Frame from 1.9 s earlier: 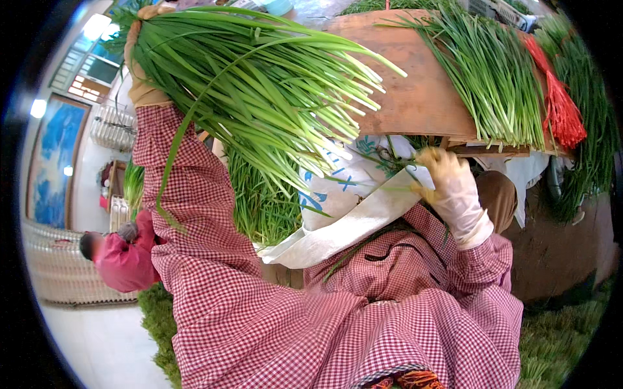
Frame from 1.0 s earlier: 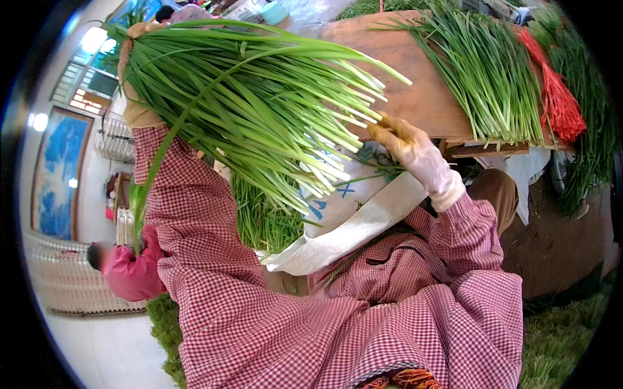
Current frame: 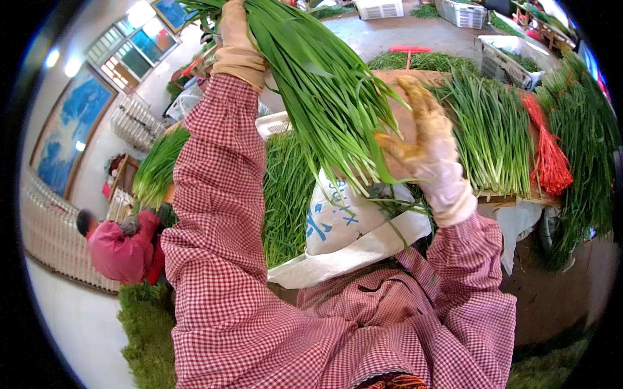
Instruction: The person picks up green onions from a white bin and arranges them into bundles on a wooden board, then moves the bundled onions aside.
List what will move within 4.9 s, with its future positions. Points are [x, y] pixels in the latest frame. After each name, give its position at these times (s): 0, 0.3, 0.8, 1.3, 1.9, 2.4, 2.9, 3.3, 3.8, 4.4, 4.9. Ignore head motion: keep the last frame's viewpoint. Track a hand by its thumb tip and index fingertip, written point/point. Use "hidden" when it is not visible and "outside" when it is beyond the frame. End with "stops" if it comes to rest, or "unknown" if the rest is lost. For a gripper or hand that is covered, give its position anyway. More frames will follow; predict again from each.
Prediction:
bunch of green onions: [310, 73] [340, 47] [399, 52] [446, 88] [386, 116] [310, 145] [299, 204] [302, 205] [311, 210] [313, 142] [314, 134]
left hand: outside outside outside [445, 46]/[447, 27] [390, 19]/[408, 31] [233, 94]/[248, 90] [242, 172]/[254, 166] [249, 167]/[257, 162] [259, 169]/[264, 172] [246, 95]/[258, 91] [254, 80]/[266, 77]
right hand: [377, 138]/[403, 80] [327, 110]/[380, 33] [373, 38]/outside [459, 54]/[433, 51] [422, 88]/[408, 93] [461, 179]/[445, 173] [378, 206]/[370, 188] [365, 189]/[361, 186] [414, 206]/[405, 205] [441, 168]/[429, 170] [391, 178]/[376, 172]

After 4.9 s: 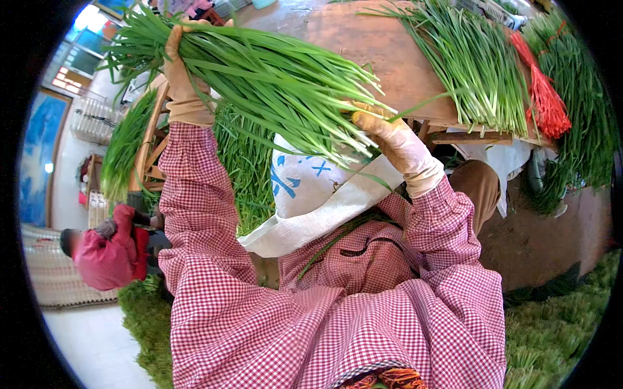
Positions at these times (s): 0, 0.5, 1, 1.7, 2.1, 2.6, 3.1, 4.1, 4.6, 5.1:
bunch of green onions: [258, 76] [260, 65] [243, 63] [244, 64] [224, 71] [235, 59] [230, 61] [212, 59] [211, 67] [215, 40]
left hand: [176, 33]/[189, 26] [176, 28]/[188, 26] [158, 38]/[168, 31] [164, 31]/[170, 29] [145, 52]/[149, 51] [157, 30]/[163, 29] [152, 30]/[159, 30] [125, 43]/[136, 37] [131, 49]/[142, 44] [129, 19]/[138, 13]
right hand: [361, 113]/[340, 108] [377, 111]/[366, 106] [363, 118]/[354, 126] [368, 102]/[365, 107] [395, 158]/[387, 146] [337, 91]/[330, 103] [337, 111]/[337, 120] [338, 84]/[324, 85] [389, 116]/[378, 128] [349, 91]/[338, 104]

